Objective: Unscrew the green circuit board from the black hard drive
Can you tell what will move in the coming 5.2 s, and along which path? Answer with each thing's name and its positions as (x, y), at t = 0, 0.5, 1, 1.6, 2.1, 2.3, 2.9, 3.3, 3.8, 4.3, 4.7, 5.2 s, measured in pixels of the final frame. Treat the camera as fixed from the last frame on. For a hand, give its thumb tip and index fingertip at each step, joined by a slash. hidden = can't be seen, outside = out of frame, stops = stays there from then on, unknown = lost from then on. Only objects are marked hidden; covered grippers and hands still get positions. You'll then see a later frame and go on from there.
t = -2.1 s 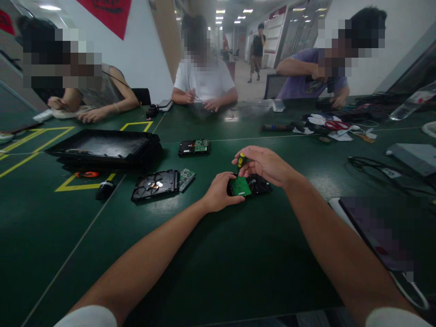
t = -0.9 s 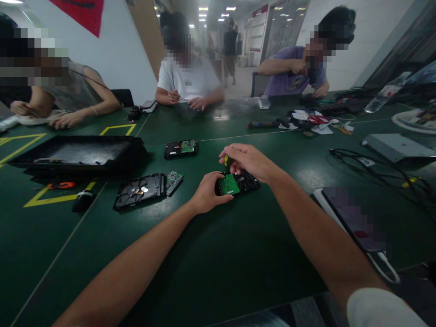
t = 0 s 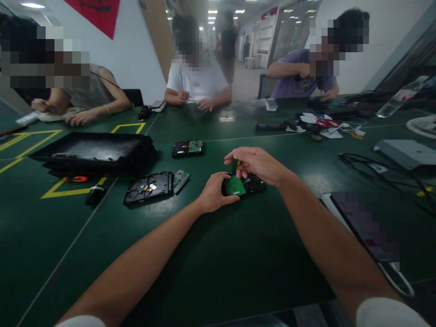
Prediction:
right hand: (232, 152)/(228, 159) (233, 152)/(236, 158) (232, 151)/(228, 159) (234, 155)/(238, 157) (232, 152)/(226, 158) (232, 153)/(228, 156) (232, 154)/(229, 160) (231, 156)/(229, 158) (232, 155)/(235, 160) (233, 155)/(224, 155) (231, 159)/(233, 162) (231, 158)/(224, 157)

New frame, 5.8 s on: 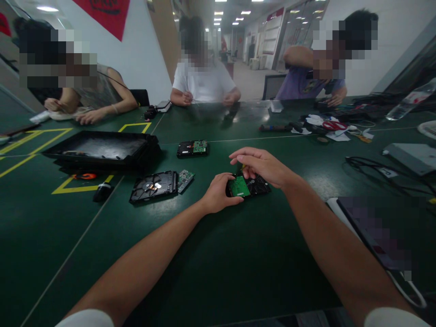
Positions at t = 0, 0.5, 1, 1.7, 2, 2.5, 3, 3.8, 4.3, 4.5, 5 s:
right hand: (237, 157)/(231, 158) (238, 154)/(232, 154) (236, 158)/(231, 159) (237, 156)/(240, 160) (238, 154)/(233, 159) (240, 153)/(241, 158) (239, 152)/(233, 157) (239, 155)/(240, 157) (237, 154)/(231, 152) (237, 156)/(237, 158) (239, 152)/(232, 156)

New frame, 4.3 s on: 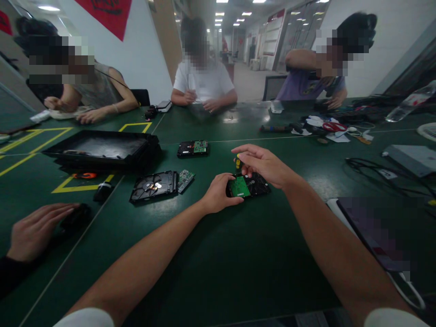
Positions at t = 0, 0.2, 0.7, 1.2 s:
right hand: (239, 155)/(233, 153) (239, 157)/(239, 159) (241, 152)/(234, 157) (240, 156)/(241, 160)

